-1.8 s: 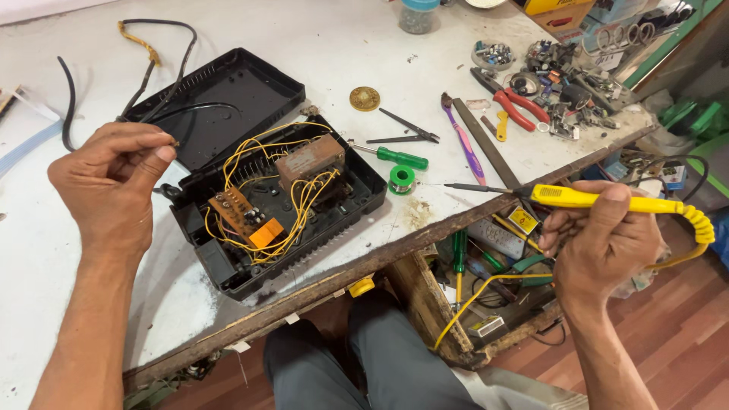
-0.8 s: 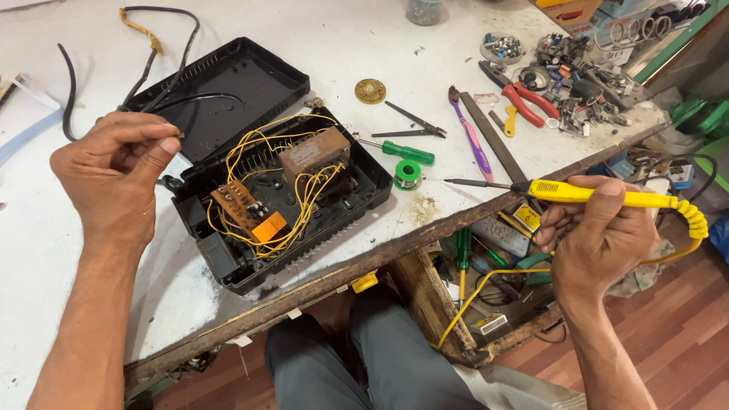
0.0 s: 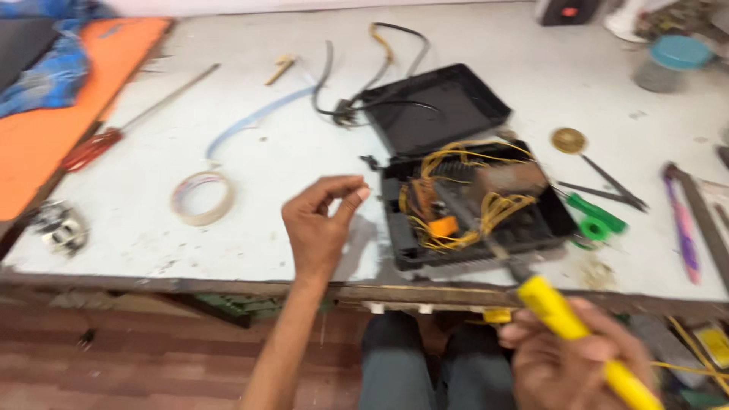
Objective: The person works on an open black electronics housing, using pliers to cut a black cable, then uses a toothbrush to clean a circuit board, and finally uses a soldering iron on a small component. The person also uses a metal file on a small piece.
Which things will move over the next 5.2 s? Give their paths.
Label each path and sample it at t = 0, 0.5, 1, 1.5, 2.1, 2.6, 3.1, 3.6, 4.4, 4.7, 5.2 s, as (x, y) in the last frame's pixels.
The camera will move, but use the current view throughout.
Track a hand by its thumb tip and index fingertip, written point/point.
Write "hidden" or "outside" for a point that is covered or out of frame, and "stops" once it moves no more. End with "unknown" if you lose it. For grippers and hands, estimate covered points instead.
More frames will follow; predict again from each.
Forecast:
yellow soldering iron: (544, 303) (423, 275) (417, 275) (417, 274) (417, 274) (420, 273) stops
small electronic component: (368, 184) (320, 190) stops
left hand: (365, 191)/(360, 180) (320, 197)/(310, 184) stops
right hand: (591, 349)/(570, 312) (449, 300)/(452, 273) (447, 299)/(448, 274) (447, 301)/(445, 276) (445, 300)/(444, 276) (454, 297)/(451, 275) (450, 296)/(450, 275) (451, 297)/(449, 277) (453, 296)/(455, 276) stops

